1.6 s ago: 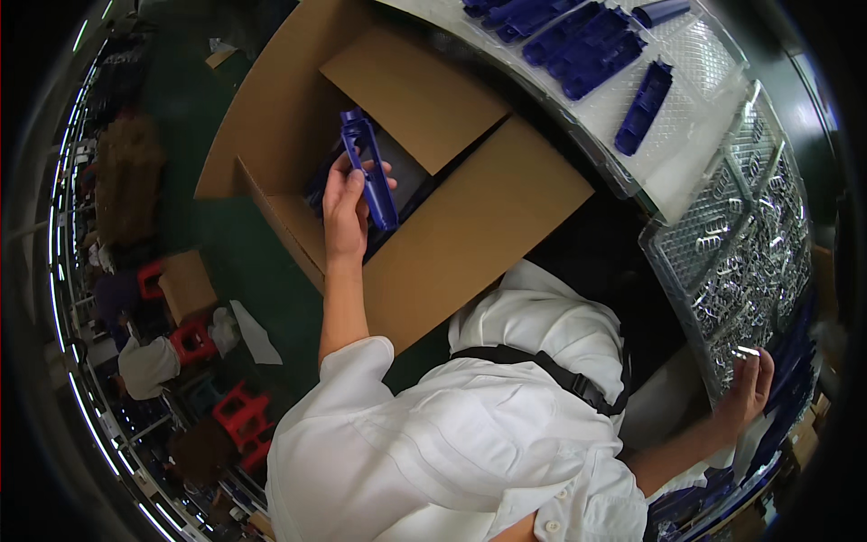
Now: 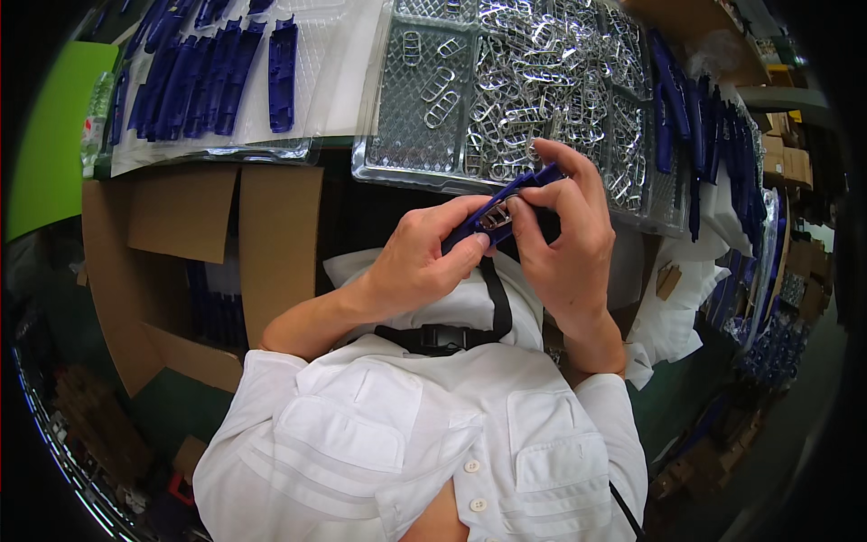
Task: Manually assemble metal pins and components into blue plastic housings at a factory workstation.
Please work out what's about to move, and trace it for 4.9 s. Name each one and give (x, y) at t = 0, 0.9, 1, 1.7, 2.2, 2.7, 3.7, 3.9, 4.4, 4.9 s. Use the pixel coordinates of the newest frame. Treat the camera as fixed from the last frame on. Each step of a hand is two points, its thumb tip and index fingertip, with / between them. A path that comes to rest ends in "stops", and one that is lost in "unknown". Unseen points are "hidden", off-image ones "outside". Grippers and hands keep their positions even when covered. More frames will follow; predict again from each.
blue plastic housing: (499, 214) (544, 241) (547, 243) (520, 137) hidden hidden hidden hidden hidden hidden
chrome oval insert: (497, 217) (545, 229) (548, 229) (539, 134) hidden hidden hidden hidden hidden hidden
blue plastic housing: hidden hidden hidden hidden hidden hidden hidden (203, 254) (166, 302) (488, 220)
chrome oval insert: hidden hidden hidden hidden hidden hidden hidden hidden (554, 179) (546, 225)
left hand: (475, 239)/(499, 204) (508, 256)/(526, 207) (504, 263)/(525, 210) (492, 155)/(500, 94) unknown
right hand: (516, 202)/(533, 194) (555, 224)/(578, 199) (556, 233)/(580, 209) (583, 196)/(593, 173) (637, 204)/(643, 190) (634, 146)/(635, 130) (665, 159)/(665, 147) (651, 160)/(652, 148) (575, 170)/(571, 152) (573, 206)/(585, 191)

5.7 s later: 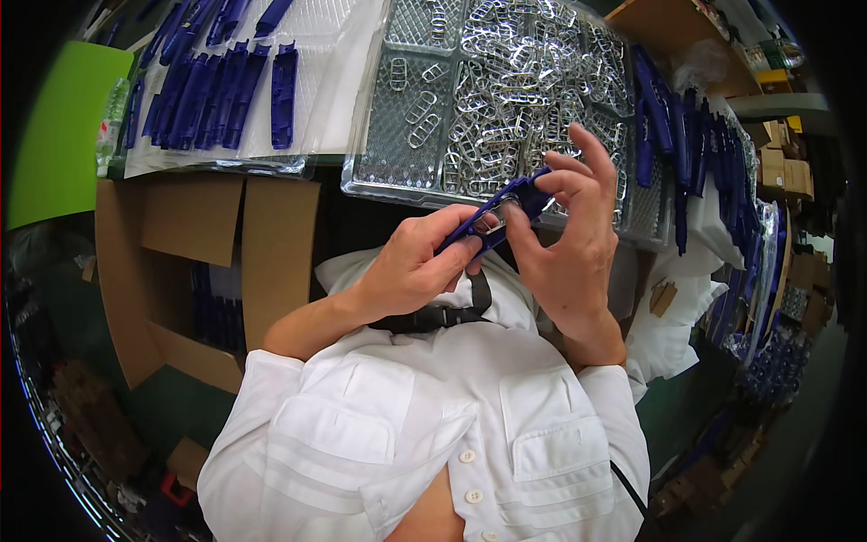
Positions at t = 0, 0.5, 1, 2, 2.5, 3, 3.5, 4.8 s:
blue plastic housing: (490, 222) (502, 212) (523, 241) outside hidden hidden hidden hidden
chrome oval insert: (492, 221) (504, 218) (539, 234) hidden hidden hidden hidden hidden
chrome oval insert: hidden hidden hidden hidden hidden hidden (597, 190) (570, 230)
cardboard box flap: (196, 358) (196, 358) (196, 358) (196, 358) (196, 358) (191, 399) hidden (195, 350)
left hand: (472, 244)/(489, 227) (491, 222)/(486, 233) (483, 258)/(500, 203) outside (151, 254)/(156, 242) (196, 359)/(178, 362) (226, 240)/(213, 237) (320, 217)/(364, 203)
right hand: (527, 198)/(540, 177) (518, 207)/(532, 186) (550, 233)/(587, 223) (629, 211)/(641, 202) (604, 185)/(608, 168) (639, 153)/(639, 145) (601, 195)/(608, 192) (582, 222)/(592, 206)

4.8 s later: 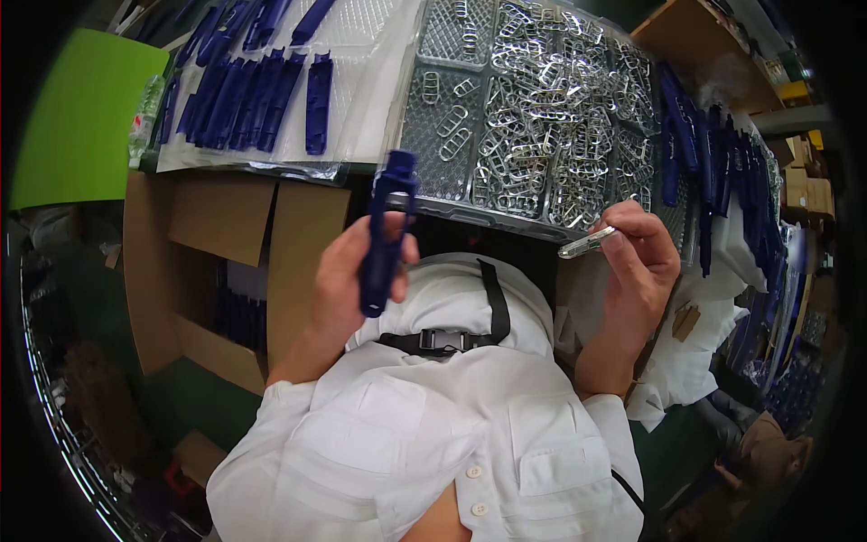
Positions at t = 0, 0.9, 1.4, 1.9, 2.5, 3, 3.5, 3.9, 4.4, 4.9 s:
blue plastic housing: (386, 233) (494, 235) (506, 232) (495, 239) (518, 259) (469, 95) hidden hidden hidden hidden
chrome oval insert: (587, 243) (494, 236) (502, 234) (497, 230) (532, 258) (482, 83) hidden hidden hidden hidden
cardboard box flap: (219, 355) (219, 355) (219, 355) (219, 355) (219, 355) (219, 355) (219, 355) (219, 355) (208, 411) (217, 364)
left hand: (343, 228)/(387, 215) (476, 261)/(501, 227) (494, 249)/(501, 251) (490, 244)/(500, 246) (484, 284)/(495, 223) (454, 127)/(451, 72) outside (207, 288)/(211, 280) (234, 366)/(221, 370) (235, 272)/(224, 265)
right hand: (598, 234)/(608, 218) (518, 222)/(530, 213) (516, 227)/(518, 204) (509, 216)/(515, 200) (542, 252)/(558, 221) (585, 220)/(591, 204) (631, 204)/(633, 192) (607, 146)/(612, 133) (626, 134)/(629, 128) (609, 138)/(612, 136)

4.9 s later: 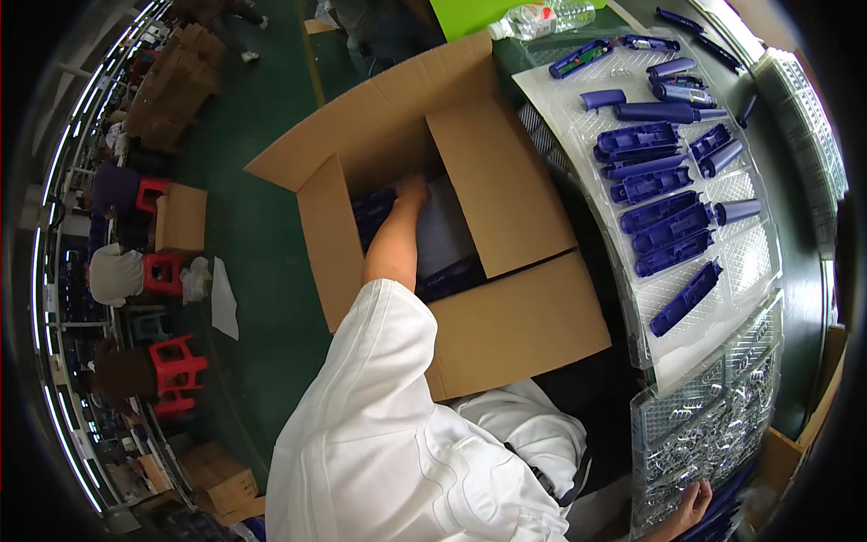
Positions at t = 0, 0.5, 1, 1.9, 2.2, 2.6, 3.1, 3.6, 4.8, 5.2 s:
blue plastic housing: hidden hidden (426, 189) (640, 484) (642, 486) (644, 481) (646, 480) (643, 520) (808, 301) hidden
chrome oval insert: hidden hidden (692, 495) (656, 497) (650, 489) (649, 487) (642, 484) (641, 522) hidden hidden
cardboard box flap: (329, 240) (329, 240) (329, 240) (329, 240) (329, 240) (329, 240) (329, 240) (329, 240) (329, 240) (346, 267)
left hand: (422, 189)/(420, 170) (414, 176)/(412, 168) (414, 181)/(427, 178) (647, 476)/(642, 482) (635, 481)/(641, 484) (626, 481)/(634, 478) (640, 483)/(629, 482) (622, 514)/(658, 501) (770, 189)/(780, 162) (405, 264)/(392, 245)
right hand: (703, 481)/(704, 479) (710, 479)/(715, 476) (697, 501)/(702, 497) (666, 499)/(675, 499) (663, 492)/(669, 494) (662, 488)/(671, 493) (652, 483)/(663, 479) (641, 524)/(660, 519) (664, 520)/(672, 517) (682, 495)/(698, 483)

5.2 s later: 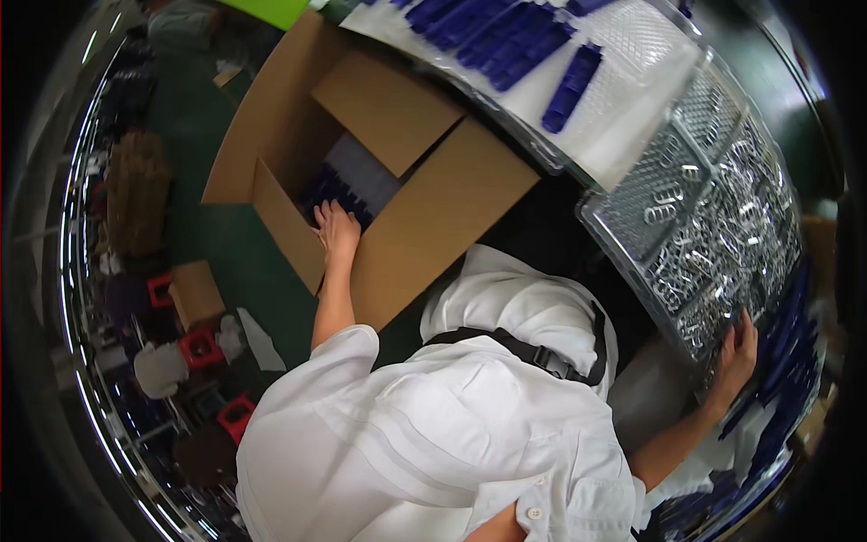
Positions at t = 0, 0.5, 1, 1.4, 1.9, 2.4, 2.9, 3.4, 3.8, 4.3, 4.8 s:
blue plastic housing: hidden hidden (302, 212) (459, 221) (624, 331) (642, 339) (653, 330) (662, 314) (668, 356) (683, 334) (712, 357)
chrome oval insert: hidden hidden (752, 355) (730, 328) (683, 353) (654, 340) (652, 330) (661, 318) (673, 364) (688, 343) (721, 358)
left hand: (350, 212)/(334, 202) (344, 228)/(346, 221) (310, 210)/(302, 209) (439, 214)/(468, 194) (637, 311)/(643, 318) (621, 342)/(647, 340) (634, 334)/(645, 331) (651, 322)/(645, 322) (628, 343)/(680, 319) (651, 331)/(693, 308) (655, 385)/(708, 342)
right hand: (736, 327)/(747, 306) (764, 328)/(771, 318) (765, 355)/(773, 346) (742, 334)/(749, 317) (698, 357)/(709, 350) (674, 344)/(683, 343) (673, 327)/(694, 316) (671, 319)/(688, 310) (682, 360)/(706, 360) (693, 349)/(724, 339) (731, 375)/(740, 327)

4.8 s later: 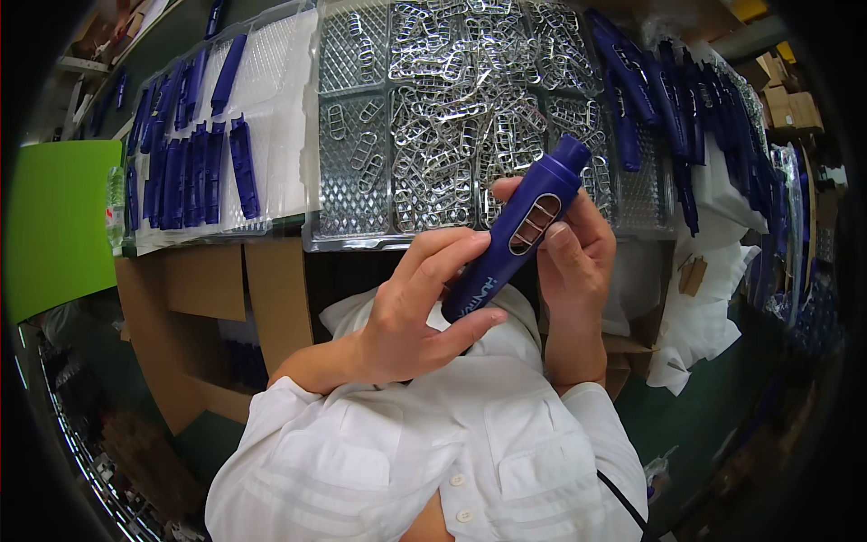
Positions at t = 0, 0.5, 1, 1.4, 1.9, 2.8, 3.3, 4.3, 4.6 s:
blue plastic housing: (519, 236) (526, 247) (525, 237) (526, 237) (526, 234) (522, 228) (520, 230) (691, 89) hidden
left hand: (495, 314)/(484, 236) (500, 330)/(492, 250) (501, 332)/(491, 240) (505, 334)/(492, 241) (504, 334)/(488, 239) (501, 322)/(485, 231) (497, 327)/(480, 236) (195, 295)/(190, 274) (235, 359)/(231, 356)

